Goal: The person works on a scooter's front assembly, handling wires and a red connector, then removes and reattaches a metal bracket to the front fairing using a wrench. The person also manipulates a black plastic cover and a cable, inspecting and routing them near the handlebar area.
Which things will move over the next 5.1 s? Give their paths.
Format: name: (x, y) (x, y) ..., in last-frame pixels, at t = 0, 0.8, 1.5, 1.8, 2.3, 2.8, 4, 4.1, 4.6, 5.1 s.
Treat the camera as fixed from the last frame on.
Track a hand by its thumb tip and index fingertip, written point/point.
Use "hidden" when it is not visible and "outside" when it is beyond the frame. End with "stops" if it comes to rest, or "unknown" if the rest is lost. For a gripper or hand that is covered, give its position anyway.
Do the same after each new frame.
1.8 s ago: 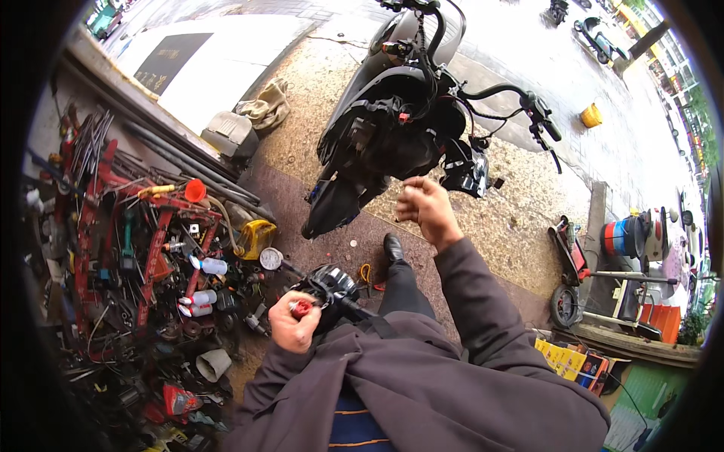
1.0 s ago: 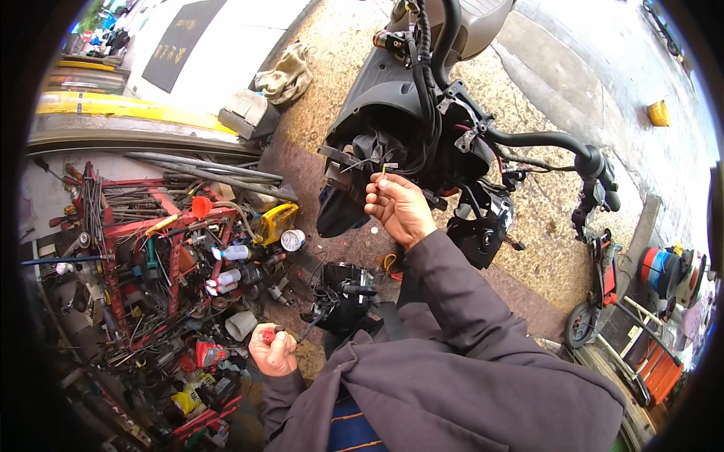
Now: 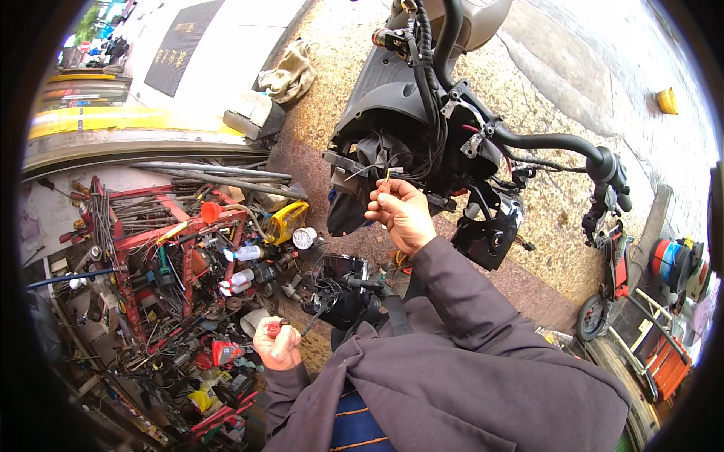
black fairing cover with white interior and turn signals: (338, 288) (342, 288) (342, 288) (345, 290) (345, 294) (328, 312) (292, 328) (292, 328) (292, 325) (299, 322)
black cable with red connector: (274, 329) (279, 334) (282, 335) (283, 336) (287, 337) (292, 333) (296, 361) stops
left hand: (285, 327)/(278, 321) (290, 332)/(283, 328) (294, 332)/(288, 328) (294, 332)/(288, 329) (300, 335)/(293, 329) (307, 331)/(302, 327) (313, 351)/(302, 347) stops
right hand: (380, 193)/(379, 186) (394, 181)/(386, 186) (394, 175)/(386, 181) (391, 174)/(383, 181) (395, 175)/(385, 181) (335, 265)/(330, 260) (309, 361)/(298, 364) stops

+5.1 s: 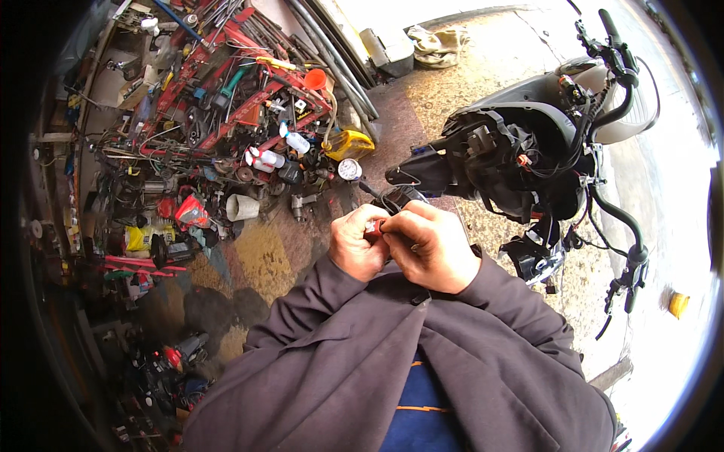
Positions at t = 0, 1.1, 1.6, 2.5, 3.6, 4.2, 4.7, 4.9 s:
black fairing cover with white interior and turn signals: (402, 198) (401, 198) (404, 196) (394, 199) (345, 196) (293, 226) (333, 231) (305, 239)
black cable with red connector: (374, 228) (370, 226) (366, 225) (364, 230) (282, 203) (168, 229) (177, 249) (343, 370)
left hand: (389, 231)/(388, 221) (385, 231)/(382, 226) (381, 230)/(378, 224) (380, 235)/(375, 229) (301, 211)/(293, 202) (189, 236)/(183, 222) (215, 251)/(220, 209) (249, 255)/(245, 220)
right hand: (394, 239)/(387, 229) (407, 239)/(394, 219) (396, 247)/(379, 228) (392, 236)/(378, 229) (389, 208)/(393, 190) (340, 216)/(331, 219) (359, 235)/(351, 234) (351, 238)/(343, 235)

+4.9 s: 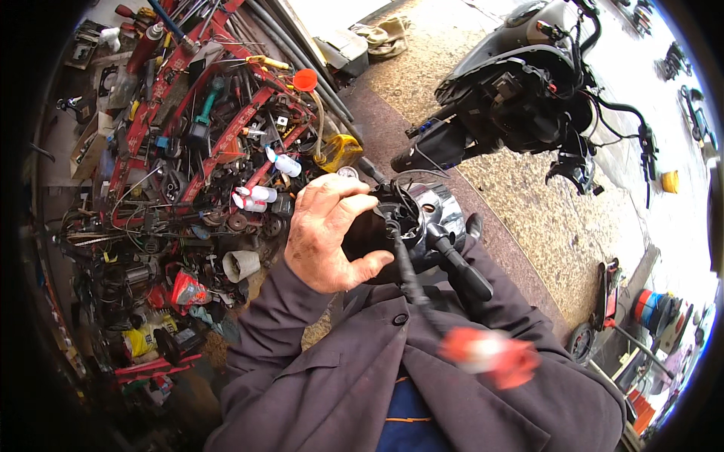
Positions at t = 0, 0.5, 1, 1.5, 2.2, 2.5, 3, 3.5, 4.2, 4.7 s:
black fairing cover with white interior and turn signals: (407, 226) (456, 261) (490, 243) (494, 199) (323, 274) (322, 281) (328, 277) (331, 271) (336, 270) (340, 265)
round black headlight unit: hidden hidden hidden (454, 272) (390, 222) (374, 213) (375, 207) (377, 199) (383, 201) (385, 202)
black cable with red connector: (489, 355) (561, 269) (442, 190) (499, 214) (454, 209) (429, 197) (418, 192) (425, 197) stops
left hand: (391, 256)/(372, 205) (455, 273)/(439, 275) (503, 262)/(497, 266) (409, 209)/(403, 220) (293, 278)/(289, 283) (296, 285)/(292, 287) (305, 276)/(301, 282) (308, 269)/(304, 276) (313, 267)/(309, 274) (315, 264)/(311, 270)
right hand: (428, 218)/(416, 221) (452, 240)/(441, 242) (465, 238)/(455, 239) (460, 249)/(453, 250) (406, 213)/(398, 213) (388, 205)/(384, 205) (391, 198)/(384, 199) (393, 194)/(389, 195) (399, 196)/(395, 198) (402, 212)/(400, 215)

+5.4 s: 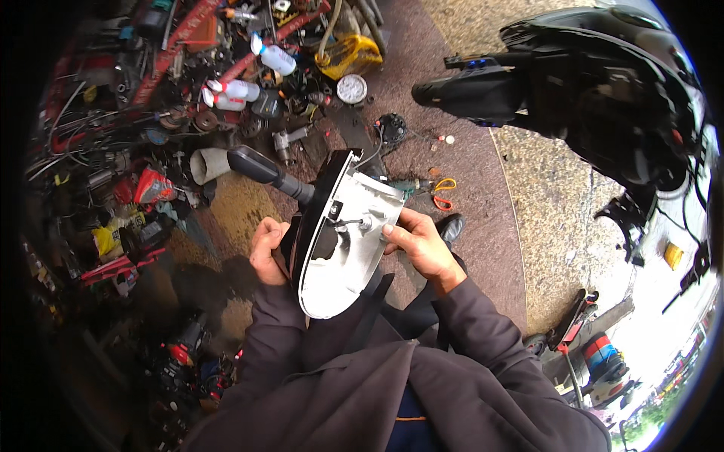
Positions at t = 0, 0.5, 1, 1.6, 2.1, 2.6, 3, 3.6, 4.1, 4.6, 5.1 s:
black fairing cover with white interior and turn signals: (343, 237) (375, 338) (361, 346) (149, 309) (133, 295) (96, 240) (94, 225) (104, 233) (139, 241) (121, 237) (107, 232)
left hand: (271, 232)/(275, 240) (271, 321)/(284, 343) (331, 368)/(326, 340) (193, 355)/(187, 340) (154, 315)/(167, 288) (109, 254)/(120, 238) (104, 239)/(118, 227) (114, 249)/(125, 241) (148, 257)/(162, 247) (123, 234)/(124, 221) (110, 234)/(111, 221)
right hand: (385, 227)/(375, 215) (456, 356)/(448, 324) (416, 377)/(407, 372) (194, 335)/(182, 320) (166, 321)/(164, 308) (175, 160)/(181, 148) (170, 140)/(177, 131) (156, 143)/(161, 138) (164, 54)/(163, 52) (169, 32)/(169, 31) (167, 44)/(175, 39)

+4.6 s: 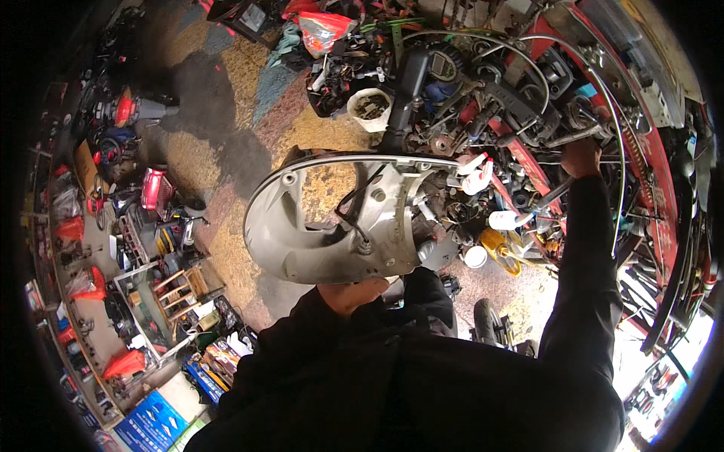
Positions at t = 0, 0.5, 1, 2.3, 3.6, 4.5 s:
black fairing cover with white interior and turn signals: (339, 218) (350, 210) (375, 264) (375, 413) (407, 359) (386, 376)
silver open-end wrench: (571, 138) (569, 221) (429, 375) outside (330, 431) (355, 388)
left hand: (380, 288)/(384, 251) (381, 284)/(387, 243) (371, 338)/(397, 318) (337, 427)/(358, 428) (369, 356)/(380, 371) (343, 371)/(346, 371)
right hand: (570, 153)/(570, 144) (567, 224)/(568, 233) (427, 371)/(429, 363) (321, 449)/outside (322, 426)/(345, 430) (344, 400)/(349, 399)

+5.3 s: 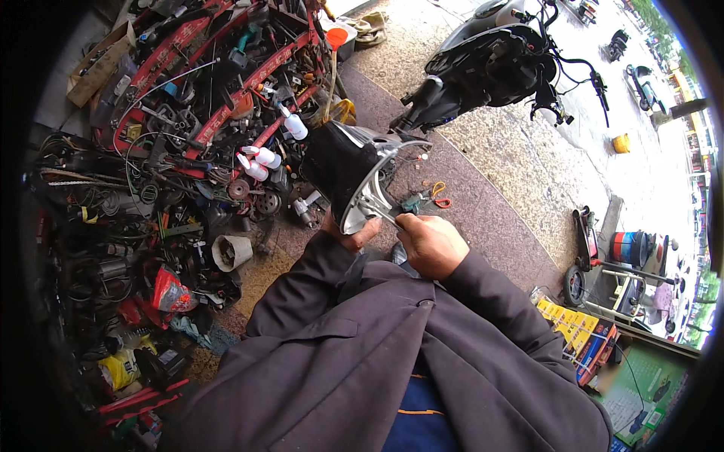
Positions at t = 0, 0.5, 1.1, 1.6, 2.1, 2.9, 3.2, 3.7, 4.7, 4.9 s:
black fairing cover with white interior and turn signals: (353, 175) (375, 183) (394, 183) (415, 177) (419, 184) (424, 176) (418, 177) (420, 181) (453, 187) (473, 192)
silver open-end wrench: (385, 216) (417, 207) (415, 203) (431, 199) (426, 201) (433, 204) (425, 207) hidden hidden hidden
left hand: (378, 225)/(378, 211) (385, 236)/(387, 220) (408, 226)/(407, 206) (426, 246)/(432, 227) (430, 247)/(434, 224) (427, 247)/(430, 220) (426, 245)/(426, 219) (412, 244)/(417, 220) (433, 244)/(441, 224) (463, 251)/(464, 232)
right hand: (402, 236)/(408, 230) (433, 221)/(437, 215) (403, 215)/(410, 208) (422, 216)/(424, 209) (418, 219)/(423, 214) (422, 218)/(419, 212) (414, 221)/(412, 213) (407, 219)/(408, 217) (430, 222)/(433, 218) (447, 226)/(449, 216)

